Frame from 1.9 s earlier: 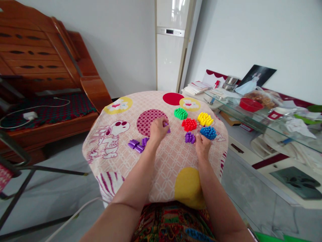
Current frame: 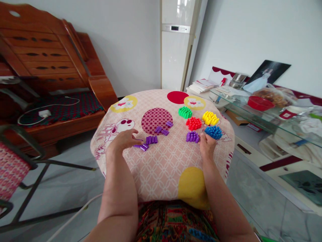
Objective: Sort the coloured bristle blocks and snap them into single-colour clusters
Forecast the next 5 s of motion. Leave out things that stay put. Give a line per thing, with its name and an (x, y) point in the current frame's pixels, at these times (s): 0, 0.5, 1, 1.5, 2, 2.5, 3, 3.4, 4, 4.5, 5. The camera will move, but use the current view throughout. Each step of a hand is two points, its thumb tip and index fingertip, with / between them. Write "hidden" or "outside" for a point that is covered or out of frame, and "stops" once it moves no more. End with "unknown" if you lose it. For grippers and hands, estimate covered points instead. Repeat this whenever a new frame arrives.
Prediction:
purple block: (138, 145) (164, 128) (189, 140) (193, 145) (193, 144) (193, 145) (196, 142) (196, 142) (192, 145) (194, 144) (196, 142)
left hand: (142, 142)/(139, 134) (167, 133)/(168, 127) (186, 146)/(193, 134) (191, 149)/(197, 136) (182, 142)/(186, 139) (188, 148)/(191, 147) (186, 144)/(189, 144) (179, 136)/(181, 135) (189, 150)/(192, 147) (184, 143)/(188, 142) (178, 136)/(182, 135)
right hand: (202, 134)/(200, 140) (207, 135)/(202, 137) (189, 145)/(189, 139) (196, 149)/(195, 145) (195, 146)/(195, 142) (194, 147)/(194, 147) (197, 145)/(197, 147) (196, 145)/(196, 148) (198, 148)/(192, 141) (198, 146)/(199, 146) (199, 145)/(199, 142)

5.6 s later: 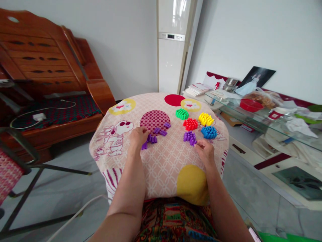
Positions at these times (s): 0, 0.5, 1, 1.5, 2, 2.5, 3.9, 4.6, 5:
purple block: (149, 138) (152, 140) (153, 141) (155, 141) (158, 142) (158, 142) (163, 141) (183, 134) hidden
purple block: (154, 140) (154, 140) (158, 141) (171, 137) (186, 148) (189, 141) hidden hidden hidden
left hand: (148, 131)/(147, 132) (154, 136)/(152, 136) (153, 138)/(154, 137) (169, 136)/(170, 133) (187, 151)/(189, 147) (187, 143)/(191, 142) (162, 145)/(165, 140) (182, 137)/(183, 133) (168, 128)/(170, 124)

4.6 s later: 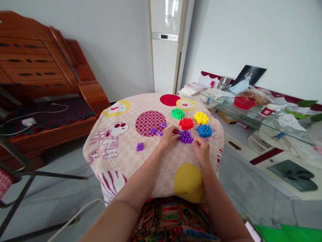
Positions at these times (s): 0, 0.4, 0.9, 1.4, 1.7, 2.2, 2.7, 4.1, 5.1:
purple block: (153, 131) (154, 129) (155, 127) (178, 139) (179, 142) (180, 140) hidden hidden hidden
purple block: (163, 125) (163, 125) (163, 125) (163, 125) (163, 125) (163, 125) (163, 125) (164, 127) (196, 132)
left hand: (178, 136)/(179, 133) (163, 128)/(165, 124) (158, 129)/(159, 125) (182, 141)/(179, 141) (182, 147)/(179, 141) (180, 140)/(175, 135) (163, 133)/(163, 131) (165, 130)/(164, 127) (194, 130)/(198, 131)

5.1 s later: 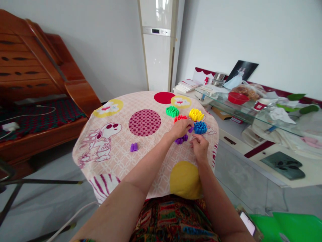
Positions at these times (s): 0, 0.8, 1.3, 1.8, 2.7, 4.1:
purple block: (134, 147) (134, 147) (134, 147) (134, 147) (134, 147) (181, 138)
left hand: (189, 127)/(193, 129) (184, 130)/(189, 132) (168, 124)/(170, 121) (173, 126)/(172, 124) (161, 128)/(162, 125) (184, 138)/(182, 136)

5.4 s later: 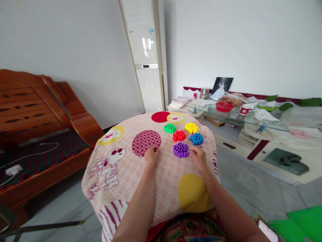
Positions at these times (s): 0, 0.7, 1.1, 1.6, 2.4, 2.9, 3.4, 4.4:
blue block cluster: (196, 138) (196, 138) (196, 138) (196, 138) (196, 138) (196, 138) (187, 142) (154, 162)
purple block cluster: (181, 150) (181, 150) (181, 150) (181, 150) (181, 150) (181, 150) (178, 144) (146, 146)
left hand: (158, 149)/(159, 150) (159, 150)/(160, 150) (159, 149)/(160, 150) (159, 149)/(160, 149) (162, 149)/(160, 147) (174, 151)/(172, 146) (178, 149)/(178, 140) (143, 137)/(142, 136)
right hand: (192, 152)/(188, 150) (191, 152)/(189, 150) (192, 152)/(188, 150) (192, 152)/(188, 150) (191, 150)/(187, 147) (200, 145)/(197, 142) (188, 135)/(188, 134) (186, 125)/(186, 125)

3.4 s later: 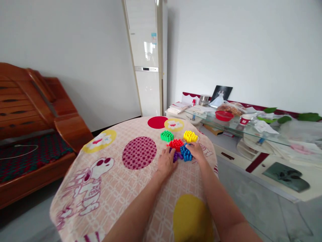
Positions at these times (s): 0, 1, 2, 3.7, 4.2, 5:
green block cluster: (167, 136) (167, 136) (158, 136) (146, 145) (150, 144) (154, 147)
red block cluster: (176, 145) (176, 145) (176, 145) (144, 157) stops
yellow block cluster: (191, 136) (185, 138) (159, 156) (144, 146) (146, 148) (151, 154)
blue block cluster: (186, 153) (148, 177) stops
purple block cluster: (176, 155) (139, 155) (132, 166) (132, 166) (132, 166) hidden
left hand: (175, 161)/(175, 151) (136, 145)/(136, 143) (133, 143)/(135, 142) (134, 137)/(136, 132) (145, 142)/(146, 136) (147, 139)/(147, 135)
right hand: (186, 145)/(187, 144) (184, 133)/(185, 133) (161, 129)/(162, 130) (154, 140)/(153, 133) (152, 142)/(150, 140) (157, 136)/(156, 142)

